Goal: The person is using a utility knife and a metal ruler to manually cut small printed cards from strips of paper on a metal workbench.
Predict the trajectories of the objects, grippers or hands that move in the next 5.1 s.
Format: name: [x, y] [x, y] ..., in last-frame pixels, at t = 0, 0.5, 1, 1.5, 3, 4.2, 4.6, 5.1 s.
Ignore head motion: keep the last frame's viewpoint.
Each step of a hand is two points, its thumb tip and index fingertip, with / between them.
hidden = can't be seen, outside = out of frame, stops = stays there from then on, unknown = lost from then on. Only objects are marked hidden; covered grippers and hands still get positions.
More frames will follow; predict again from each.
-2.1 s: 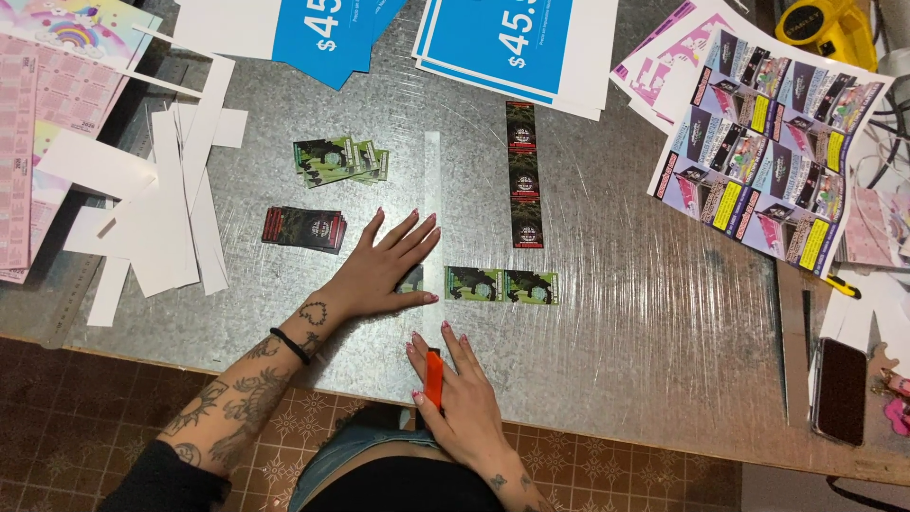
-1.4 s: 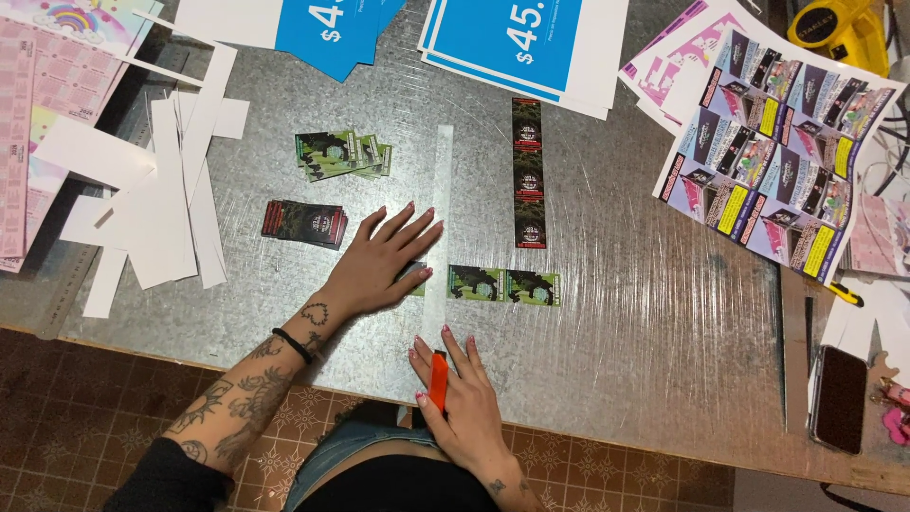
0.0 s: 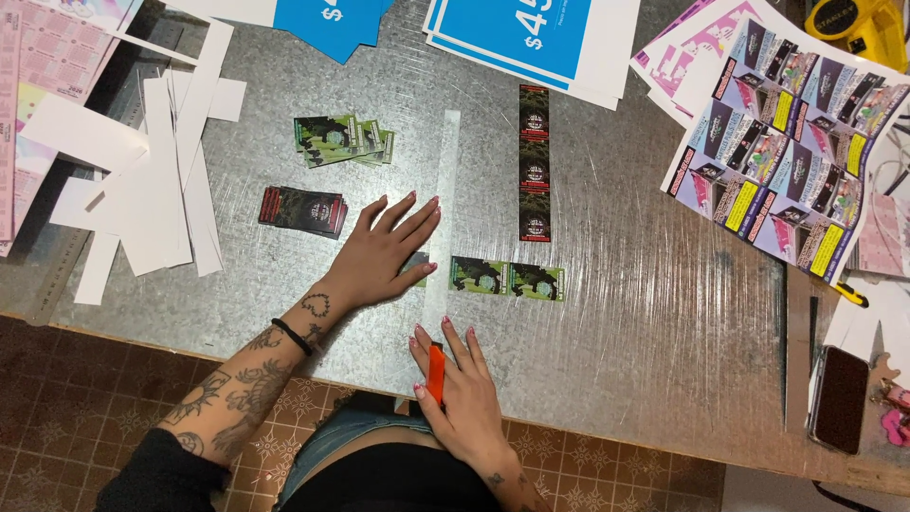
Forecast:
orange utility knife: [435, 374] [437, 372] [435, 372] [525, 342] [534, 333] [533, 331] [499, 315] [468, 287]
left hand: [435, 268]/[442, 213] [434, 268]/[442, 213] [433, 269]/[445, 218] [434, 268]/[445, 220] [435, 271]/[444, 222] [439, 287]/[444, 222] [438, 292]/[449, 207] [441, 281]/[447, 183]
right hand: [415, 384]/[408, 336] [416, 384]/[409, 337] [416, 384]/[409, 338] [513, 336]/[505, 293] [522, 325]/[523, 285] [520, 324]/[521, 285] [488, 336]/[486, 344] [462, 323]/[473, 282]

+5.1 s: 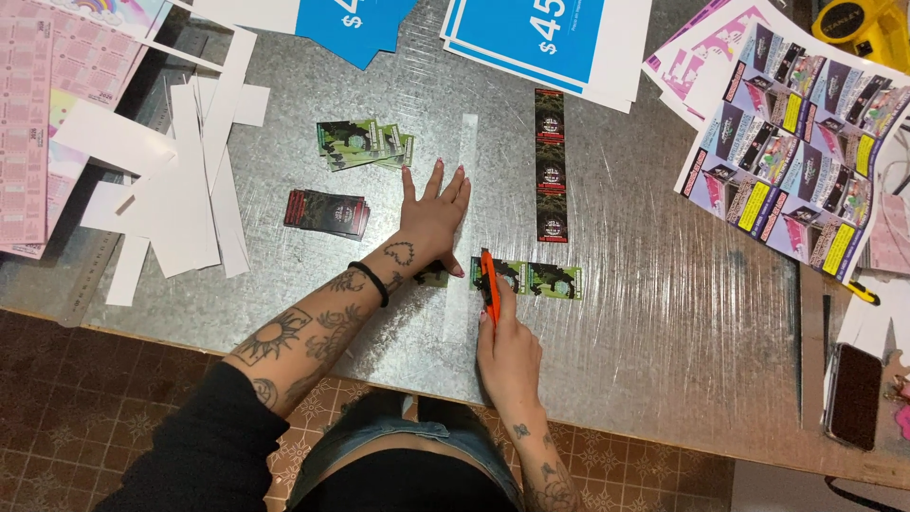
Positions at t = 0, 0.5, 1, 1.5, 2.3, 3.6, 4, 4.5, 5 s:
orange utility knife: [491, 286] [479, 286] [471, 286] [473, 335] [528, 335] [605, 305] [563, 295] [569, 297] [570, 300]
metal ruler: [462, 233] [462, 235] [463, 230] [463, 230] [457, 250] [457, 250] [457, 250] [457, 256] [448, 273]
green printed card strip: [506, 277] [500, 276] [498, 275] [523, 276] [523, 276] [526, 278] [513, 278] stops
left hand: [460, 281]/[465, 185] [463, 281]/[468, 183] [463, 281]/[470, 183] [459, 283]/[467, 179] [447, 330]/[445, 249] [442, 372]/[435, 263] [459, 396]/[443, 295] [440, 413]/[461, 352] [403, 367]/[426, 354]
right hand: [486, 321]/[495, 281] [478, 320]/[480, 279] [475, 321]/[479, 283] [478, 371]/[483, 327] [529, 361]/[525, 344] [582, 320]/[592, 286] [548, 314]/[556, 282] [550, 316]/[567, 284] [552, 320]/[556, 290]

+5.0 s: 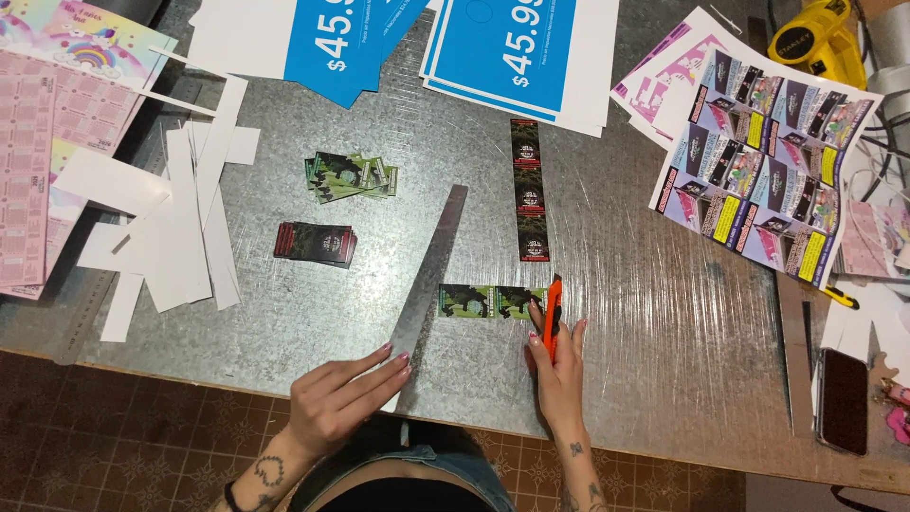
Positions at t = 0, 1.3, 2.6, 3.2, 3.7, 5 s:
orange utility knife: [552, 317] [425, 414] [430, 412] [432, 408] [431, 409] [502, 347]
metal ruler: [427, 294] [457, 269] stops
left hand: [384, 388]/[408, 375] [457, 316]/[463, 259] [455, 310]/[463, 258] [456, 310]/[463, 257] [455, 311]/[462, 257] [463, 298]/[467, 243]
right hand: [534, 337]/[538, 307] [425, 426]/[433, 371] [427, 422]/[436, 372] [428, 422]/[437, 369] [431, 421]/[437, 371] [491, 368]/[494, 360]

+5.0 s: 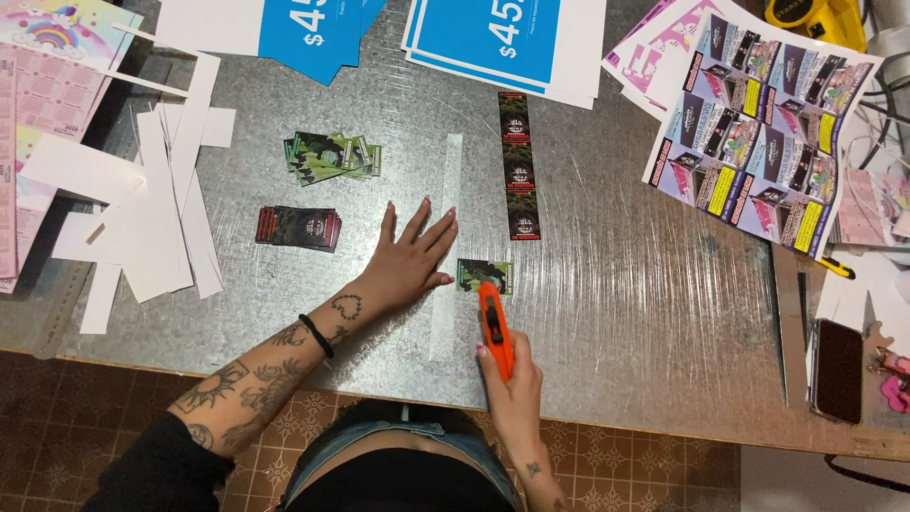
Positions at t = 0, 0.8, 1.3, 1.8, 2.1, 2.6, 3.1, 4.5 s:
orange utility knife: [495, 329] [465, 286] [458, 283] [459, 335] [523, 350] [536, 284] [576, 357] [503, 210]
green printed card strip: [475, 274] [481, 277] [481, 276] [485, 284] [485, 284] [487, 284] [516, 342] hidden
green printed card: hidden hidden hidden [426, 284] [414, 318] [390, 384] hidden hidden
left hand: [454, 280]/[457, 224] [450, 274]/[453, 219] [451, 274]/[456, 215] [453, 276]/[459, 210] [454, 318]/[441, 252] [372, 385]/[399, 360] [488, 354]/[518, 318] [461, 422]/[475, 312]
right hand: [483, 350]/[487, 342] [468, 320]/[470, 287] [464, 321]/[465, 289] [461, 375]/[471, 334] [523, 386]/[541, 349] [508, 292]/[507, 262] [544, 364]/[540, 345] [530, 234]/[510, 182]

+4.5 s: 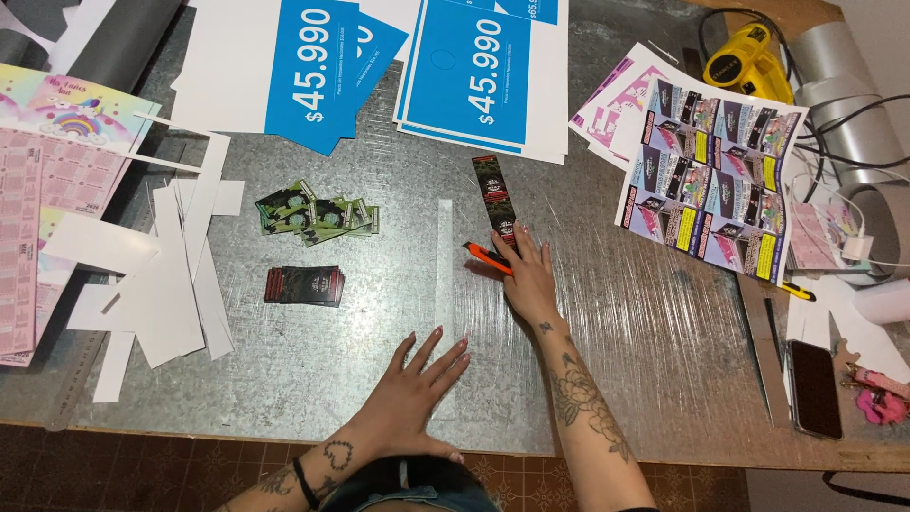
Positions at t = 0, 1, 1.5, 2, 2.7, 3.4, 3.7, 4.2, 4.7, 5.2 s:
orange utility knife: [489, 257] [564, 302] [560, 318] [499, 421] [489, 422] [489, 421] [489, 420] [491, 417] [532, 377] [508, 337]
metal ruler: [445, 306] [451, 285] [465, 284] stops
black and red card strip: [496, 206] [501, 279] [499, 286] [510, 289] stops
left hand: [464, 467]/[470, 356] [452, 341]/[473, 326] [436, 337]/[468, 308] [469, 313]/[469, 267] [466, 310]/[472, 267] [467, 310]/[470, 268] [467, 311]/[471, 268] [468, 311]/[471, 268] [466, 310]/[471, 268] [465, 300]/[466, 256]
right hand: [515, 278]/[494, 232] [587, 311]/[549, 271] [580, 321]/[547, 281] [472, 416]/[449, 380] [465, 423]/[447, 377] [469, 418]/[448, 378] [469, 416]/[449, 379] [473, 415]/[450, 379] [544, 400]/[522, 352] [514, 358]/[512, 334]

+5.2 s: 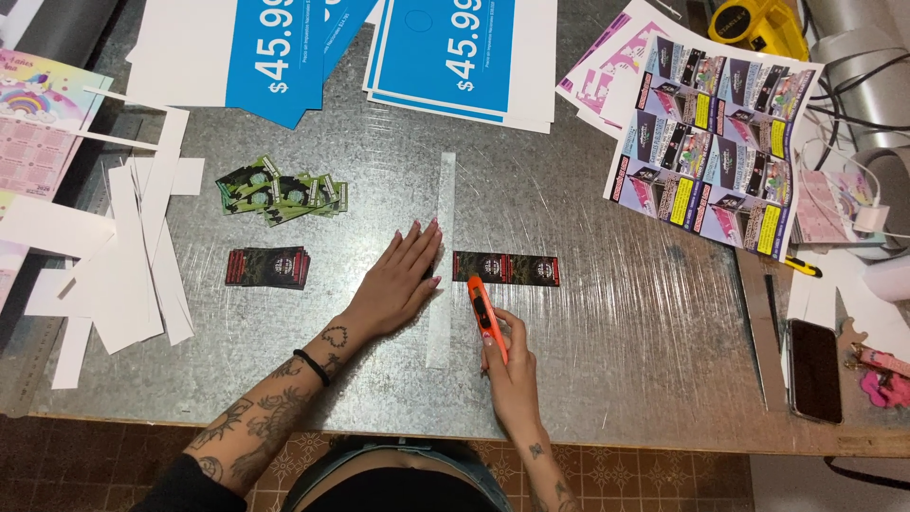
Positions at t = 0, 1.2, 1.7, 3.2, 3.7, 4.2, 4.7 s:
orange utility knife: [486, 317] [461, 274] [455, 277] [553, 304] stops
black and red card: hidden hidden hidden [396, 304] [414, 264] [404, 274] [358, 342]
left hand: [439, 280]/[440, 233] [451, 269]/[452, 224] [450, 270]/[450, 228] [407, 310]/[511, 287] [458, 324]/[448, 264] [422, 325]/[414, 269] [374, 426]/[366, 345]
right hand: [490, 339]/[490, 314] [467, 307]/[467, 272] [464, 311]/[463, 279] [370, 422]/[395, 312] [541, 320]/[579, 299] [585, 331]/[624, 309] [565, 342]/[590, 317]

